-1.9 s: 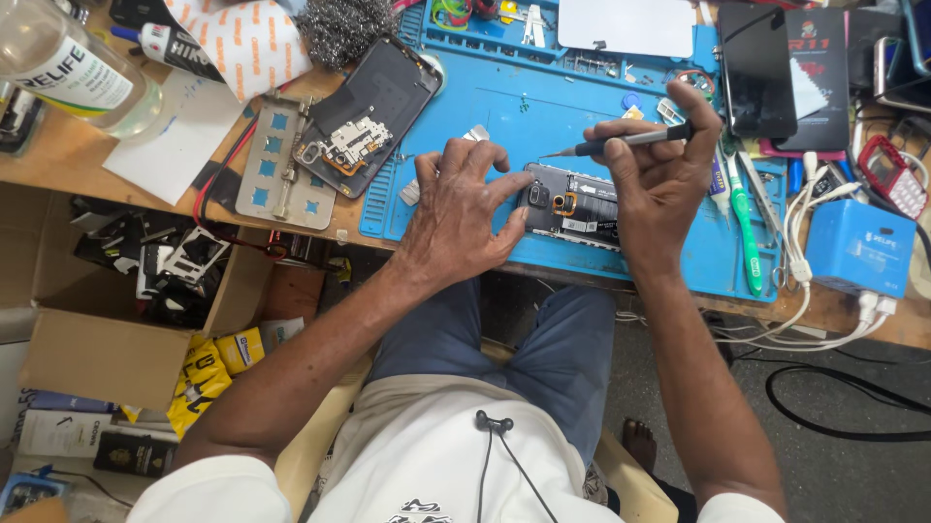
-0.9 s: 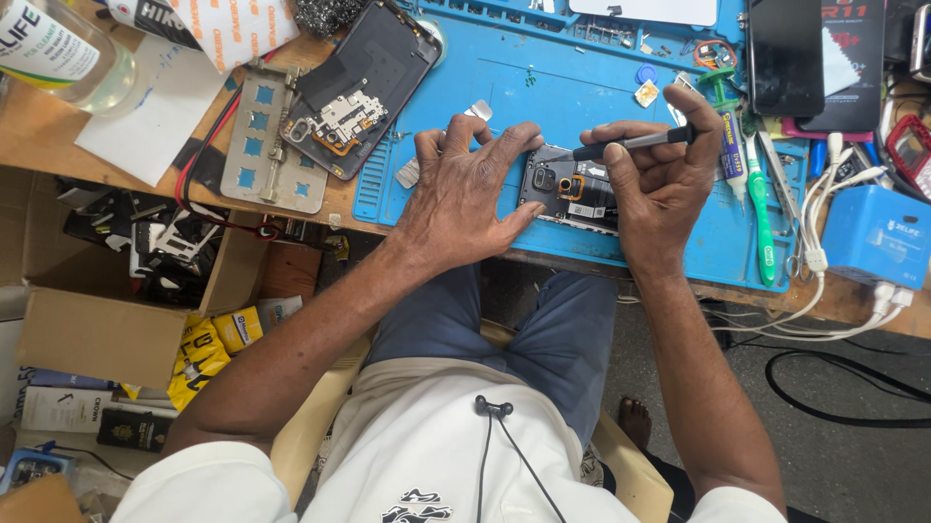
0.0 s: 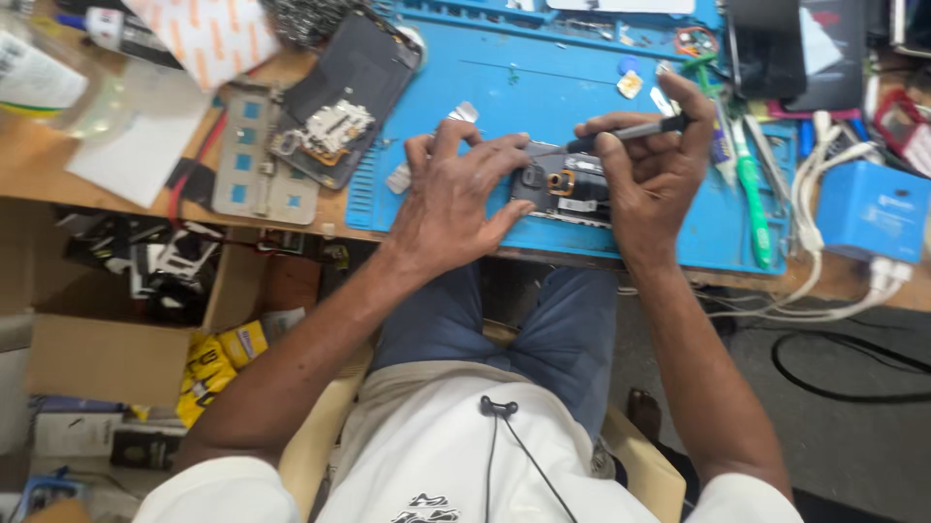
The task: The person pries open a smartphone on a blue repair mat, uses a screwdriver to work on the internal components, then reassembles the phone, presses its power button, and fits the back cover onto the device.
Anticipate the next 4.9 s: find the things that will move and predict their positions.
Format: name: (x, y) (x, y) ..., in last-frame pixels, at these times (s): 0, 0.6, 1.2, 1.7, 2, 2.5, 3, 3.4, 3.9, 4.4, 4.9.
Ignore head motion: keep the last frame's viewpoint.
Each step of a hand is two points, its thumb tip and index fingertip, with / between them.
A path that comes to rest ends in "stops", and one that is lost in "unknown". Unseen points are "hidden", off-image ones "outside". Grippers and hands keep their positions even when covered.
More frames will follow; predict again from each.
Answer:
black and silver precision screwdriver: (611, 139) (643, 141) (643, 146) (624, 168) (605, 183) (592, 193) (591, 195) (598, 192) (596, 179) (559, 164) (544, 176)
left hand: (531, 220)/(530, 170) (558, 221)/(553, 148) (557, 225)/(554, 163) (527, 209)/(530, 179) (520, 215)/(516, 204) (510, 226)/(501, 217) (510, 226)/(501, 217) (522, 240)/(521, 196) (526, 229)/(525, 186) (525, 234)/(525, 185) (525, 237)/(516, 164)
right hand: (624, 165)/(685, 122) (634, 140)/(705, 87) (631, 151)/(699, 98) (613, 164)/(687, 115) (594, 183)/(663, 133) (579, 197)/(642, 150) (577, 198)/(639, 151) (587, 190)/(660, 148) (576, 177)/(638, 135) (531, 166)/(549, 110) (527, 197)/(531, 131)

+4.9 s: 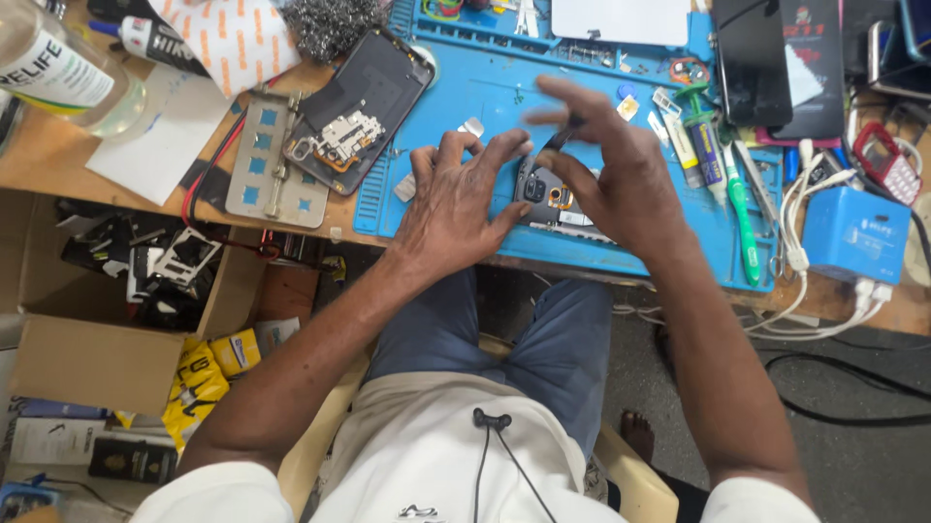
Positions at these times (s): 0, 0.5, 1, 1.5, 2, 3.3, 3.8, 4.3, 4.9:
black and silver precision screwdriver: (554, 142) (561, 149) (541, 156) (576, 56) (574, 59) (615, 153) stops
left hand: (529, 212)/(524, 136) (522, 221)/(517, 140) (513, 232)/(501, 155) (513, 225)/(505, 156) (511, 214)/(505, 149) (534, 252)/(528, 189) stops
right hand: (535, 166)/(544, 94) (534, 153)/(551, 85) (515, 179)/(538, 105) (559, 67)/outside (557, 65)/outside (600, 141)/(662, 102) stops

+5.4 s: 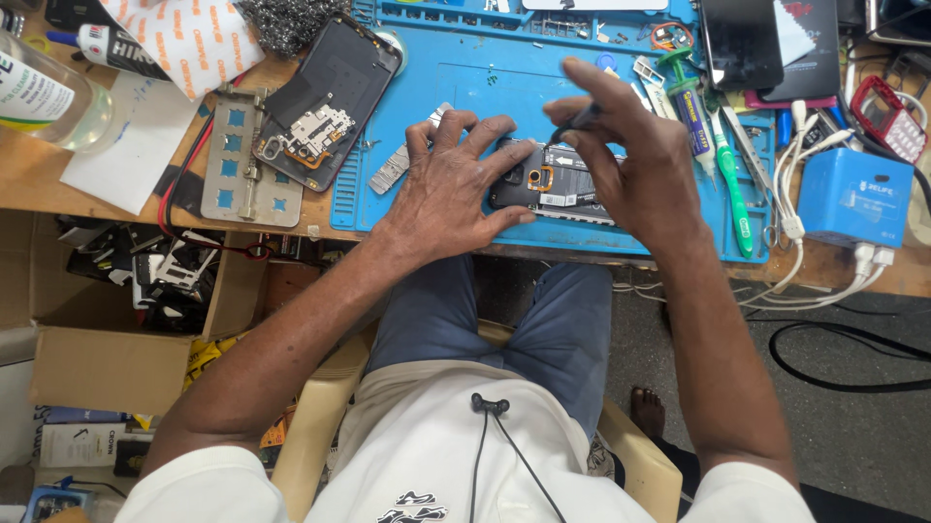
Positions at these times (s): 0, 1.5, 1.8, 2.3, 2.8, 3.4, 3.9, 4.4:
black and silver precision screwdriver: (579, 122) (574, 108) (593, 72) (560, 12) (604, 81) (587, 159) (588, 158) (558, 175)
left hand: (529, 225)/(529, 148) (510, 197)/(513, 141) (512, 192)/(516, 140) (516, 194)/(517, 139) (506, 178)/(519, 139) stops
right hand: (568, 135)/(586, 74) (547, 107)/(587, 43) (567, 78)/(593, 1) (553, 9)/outside (601, 72)/(667, 6) (576, 148)/(631, 101) (575, 150)/(633, 103) (542, 177)/(577, 125)

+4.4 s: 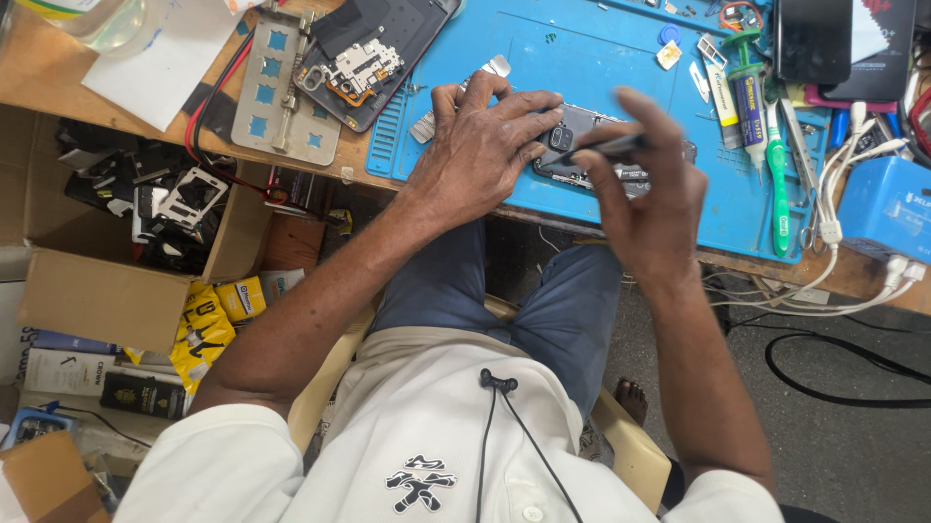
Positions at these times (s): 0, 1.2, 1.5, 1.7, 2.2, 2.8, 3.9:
black and silver precision screwdriver: (599, 151) (587, 120) (589, 114) (587, 111) outside outside (651, 150)
left hand: (541, 153)/(558, 118) (523, 130)/(563, 107) (529, 123)/(568, 99) (526, 130)/(572, 108) (556, 159)/(563, 105) (556, 162)/(563, 106) (547, 162)/(560, 109)
right hand: (582, 152)/(630, 101) (564, 135)/(592, 70) (549, 128)/(579, 51) (562, 135)/(577, 55) outside outside (641, 143)/(710, 103)

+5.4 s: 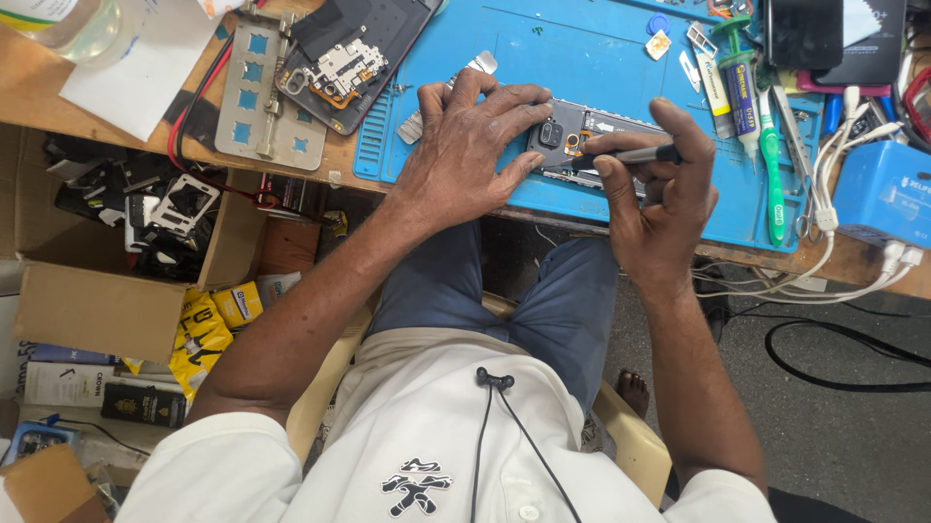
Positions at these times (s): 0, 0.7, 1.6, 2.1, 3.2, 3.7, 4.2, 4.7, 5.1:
black and silver precision screwdriver: (618, 160) (620, 158) (577, 128) (592, 118) (669, 18) outside (643, 3) (669, 12) (649, 12)
left hand: (538, 166)/(546, 112) (530, 181)/(546, 106) (529, 173)/(545, 71) (529, 168)/(541, 64) (528, 164)/(538, 58) (499, 131)/(511, 31) (499, 132)/(514, 45) (506, 134)/(522, 65) (504, 134)/(523, 64)
right hand: (602, 158)/(661, 117) (613, 157)/(680, 116) (546, 142)/(546, 63) (569, 122)/(605, 59) (647, 24)/outside outside outside (658, 5)/outside (642, 10)/outside

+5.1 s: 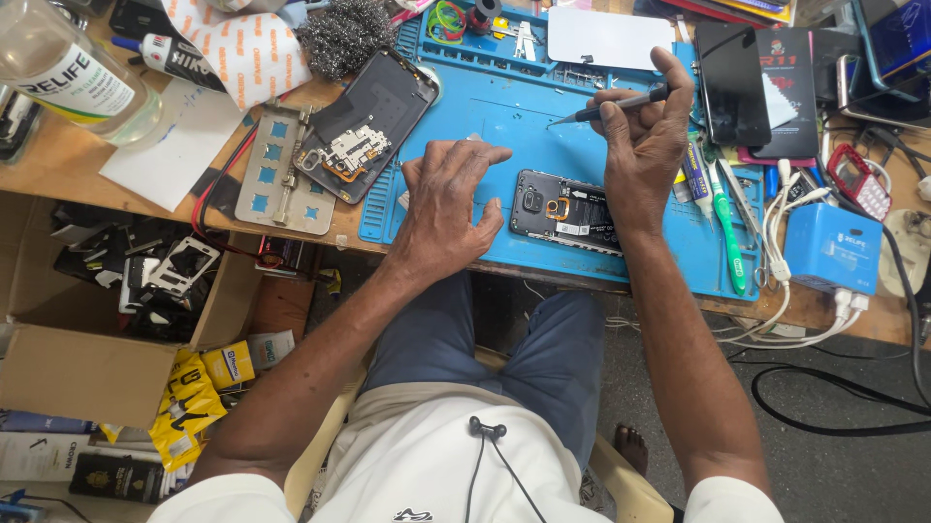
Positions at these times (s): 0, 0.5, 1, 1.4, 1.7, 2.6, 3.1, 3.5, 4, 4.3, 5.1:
black and silver precision screwdriver: (611, 108) (603, 172) (599, 195) (597, 194) (599, 193) (551, 196) (543, 189) (543, 187) (549, 181) (567, 163) (611, 98)
left hand: (492, 207)/(507, 151) (490, 206)/(509, 155) (488, 210)/(510, 165) (487, 211)/(511, 164) (486, 211)/(513, 164) (515, 250)/(522, 157) (514, 242)/(517, 150) (515, 243)/(520, 152) (512, 243)/(514, 152) (515, 239)/(515, 152) (493, 212)/(499, 133)
right hand: (605, 106)/(655, 62) (595, 164)/(651, 127) (594, 188)/(645, 152) (590, 188)/(642, 153) (591, 188)/(644, 153) (539, 208)/(552, 163) (521, 205)/(523, 143) (518, 205)/(524, 147) (525, 195)/(544, 141) (551, 173)/(586, 111) (604, 93)/(655, 50)

